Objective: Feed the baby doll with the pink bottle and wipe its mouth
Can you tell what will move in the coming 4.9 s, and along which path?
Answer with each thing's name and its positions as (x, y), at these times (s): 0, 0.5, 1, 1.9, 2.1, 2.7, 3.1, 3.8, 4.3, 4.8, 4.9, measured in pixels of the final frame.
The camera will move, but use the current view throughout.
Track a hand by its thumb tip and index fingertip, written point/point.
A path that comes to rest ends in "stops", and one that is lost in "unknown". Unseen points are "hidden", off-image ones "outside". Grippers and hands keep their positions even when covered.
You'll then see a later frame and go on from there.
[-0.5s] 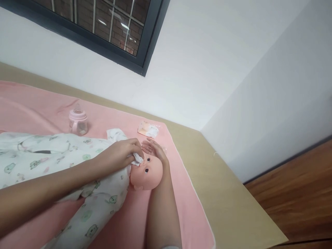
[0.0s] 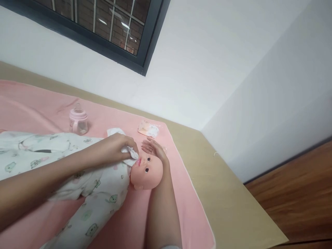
small white wipe: (132, 156) (131, 159) (133, 155) (136, 160) (137, 161) (139, 157) (133, 158) (133, 156) (136, 155) (137, 159) (137, 159)
left hand: (131, 155)/(137, 158) (124, 158)/(136, 163) (128, 154)/(136, 158) (130, 156)/(142, 164) (132, 157)/(142, 164) (129, 154)/(142, 159) (129, 158)/(137, 162) (129, 155)/(136, 159) (130, 153)/(141, 157) (128, 157)/(143, 162) (128, 156)/(142, 161)

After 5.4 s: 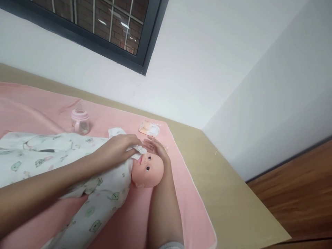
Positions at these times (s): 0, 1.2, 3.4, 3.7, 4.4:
small white wipe: (139, 150) (147, 144) stops
pink baby bottle: (80, 120) (80, 120) hidden hidden (114, 129)
clear bottle cap: hidden hidden (166, 146) (165, 147) (148, 117)
left hand: (134, 149)/(142, 150) (65, 114)/(67, 117) unknown
right hand: (151, 139)/(148, 138) (149, 142)/(149, 145) (162, 148)/(169, 142) (162, 148)/(169, 143) (136, 124)/(157, 105)

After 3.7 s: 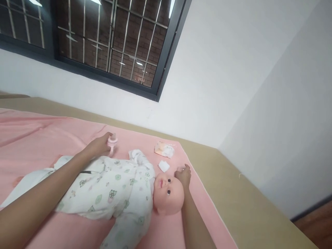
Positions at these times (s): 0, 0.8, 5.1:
pink baby bottle: hidden (140, 154) (180, 164)
clear bottle cap: (181, 169) (170, 144) (188, 156)
right hand: (179, 171)/(185, 165) (162, 150)/(176, 133) (183, 158)/(192, 151)

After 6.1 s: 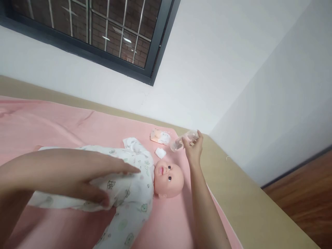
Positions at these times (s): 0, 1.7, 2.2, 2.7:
pink baby bottle: (179, 144) (105, 128) (106, 133) hidden
clear bottle cap: (192, 136) (179, 152) stops
right hand: (183, 139)/(197, 131) (176, 154)/(182, 148) (176, 151)/(184, 148) (179, 150)/(184, 148)

